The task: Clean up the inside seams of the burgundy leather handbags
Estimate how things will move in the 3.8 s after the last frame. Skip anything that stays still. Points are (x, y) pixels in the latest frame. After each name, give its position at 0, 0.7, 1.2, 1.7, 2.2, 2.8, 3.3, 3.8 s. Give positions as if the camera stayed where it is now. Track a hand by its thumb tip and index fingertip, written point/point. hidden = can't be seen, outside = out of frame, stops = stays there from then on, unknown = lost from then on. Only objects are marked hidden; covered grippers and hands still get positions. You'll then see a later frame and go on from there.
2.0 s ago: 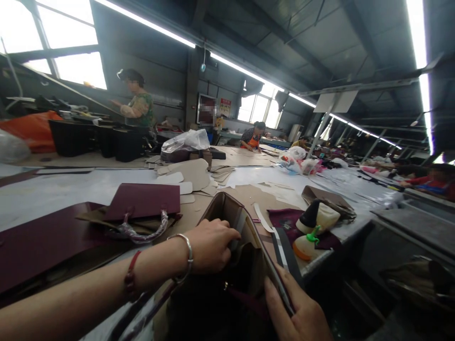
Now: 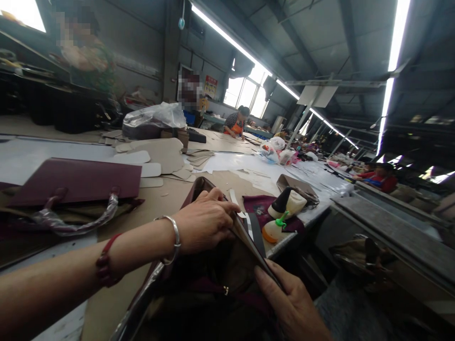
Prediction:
burgundy leather handbag with olive lining: (210, 279) (208, 279) (207, 283) (208, 279) (209, 273) (186, 272) stops
left hand: (232, 234)/(225, 240) (235, 230)/(231, 239) (236, 230)/(228, 238) (235, 228)/(228, 234) (231, 227)/(224, 233) (204, 216)/(200, 221) (205, 211)/(202, 216) (207, 212)/(201, 219)
right hand: (256, 269)/(242, 257) (255, 269)/(243, 263) (256, 270)/(250, 264) (256, 267)/(250, 258) (230, 232)/(228, 243) (220, 241)/(213, 238) (219, 242)/(211, 240) (222, 242)/(213, 236)

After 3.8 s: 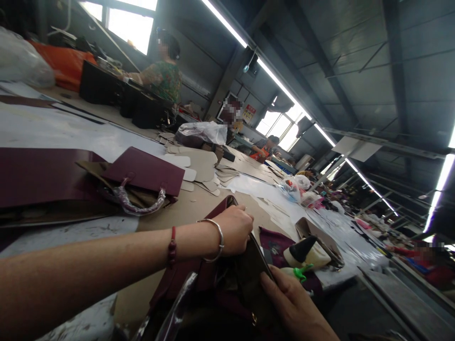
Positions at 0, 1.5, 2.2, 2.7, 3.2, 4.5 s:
burgundy leather handbag with olive lining: (224, 289) (213, 281) (227, 281) (228, 287) (225, 303) (207, 331)
left hand: (249, 237)/(240, 241) (230, 222)/(228, 227) (232, 219)/(227, 230) (242, 232)/(236, 229) (175, 284)/(195, 238) (176, 268)/(207, 255)
right hand: (261, 273)/(247, 263) (241, 247)/(231, 245) (241, 247)/(239, 249) (246, 232)/(239, 242) (256, 237)/(248, 246) (239, 339)/(227, 306)

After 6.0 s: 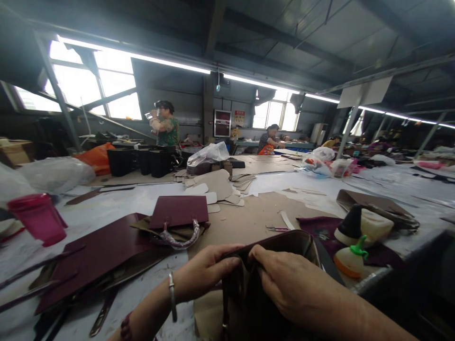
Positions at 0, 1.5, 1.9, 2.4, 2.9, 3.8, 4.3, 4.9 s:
burgundy leather handbag with olive lining: (267, 298) (270, 282) (280, 285) (299, 285) outside outside outside outside
left hand: (241, 264)/(252, 249) (257, 242)/(262, 240) (263, 247)/(266, 247) unknown
right hand: (263, 272)/(254, 272) (274, 235)/(278, 246) (281, 238)/(278, 230) (291, 258)/(292, 264) outside outside outside outside

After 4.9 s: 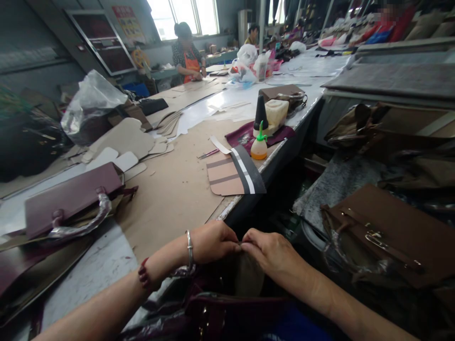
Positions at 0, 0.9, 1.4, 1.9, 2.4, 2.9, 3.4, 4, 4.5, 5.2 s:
burgundy leather handbag with olive lining: (235, 298) (250, 300) (251, 297) (247, 301) (253, 315) (208, 292) (199, 290) (195, 288) (203, 287) (220, 269)
left hand: (242, 251)/(236, 261) (250, 258)/(239, 272) (252, 261)/(241, 276) (263, 255)/(260, 263) (235, 267)/(240, 278) (196, 252)/(208, 254) (190, 251)/(201, 252) (190, 250)/(201, 255) (201, 254)/(209, 252) (210, 229)/(218, 224)
right hand: (245, 247)/(245, 248) (276, 249)/(274, 245) (272, 248)/(274, 250) (273, 257)/(271, 249) (294, 280)/(282, 290) (239, 214)/(235, 219) (211, 234)/(200, 217) (202, 235)/(196, 234) (203, 240)/(203, 239) (257, 221)/(240, 218)

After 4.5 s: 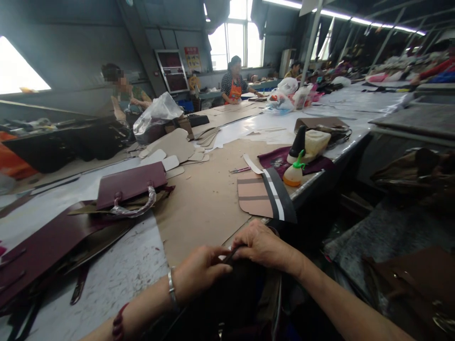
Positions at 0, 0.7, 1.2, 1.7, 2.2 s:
burgundy leather handbag with olive lining: (229, 303) (248, 291) (257, 294) (253, 303) (255, 305)
left hand: (232, 267)/(236, 268) (241, 244)/(247, 242) (260, 246)/(267, 244) (257, 249)/(267, 249) (262, 255)/(270, 256)
right hand: (233, 254)/(232, 253) (292, 251)/(274, 243) (301, 253)/(290, 236) (269, 252)/(262, 243) (269, 248)/(270, 252)

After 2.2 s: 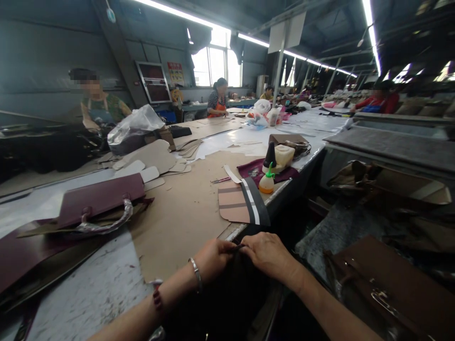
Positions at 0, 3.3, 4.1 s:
burgundy leather handbag with olive lining: (231, 303) outside (285, 329)
left hand: (237, 256)/(245, 256) outside (264, 321)/(260, 318)
right hand: (243, 248)/(245, 253) outside (336, 325)/(332, 318)

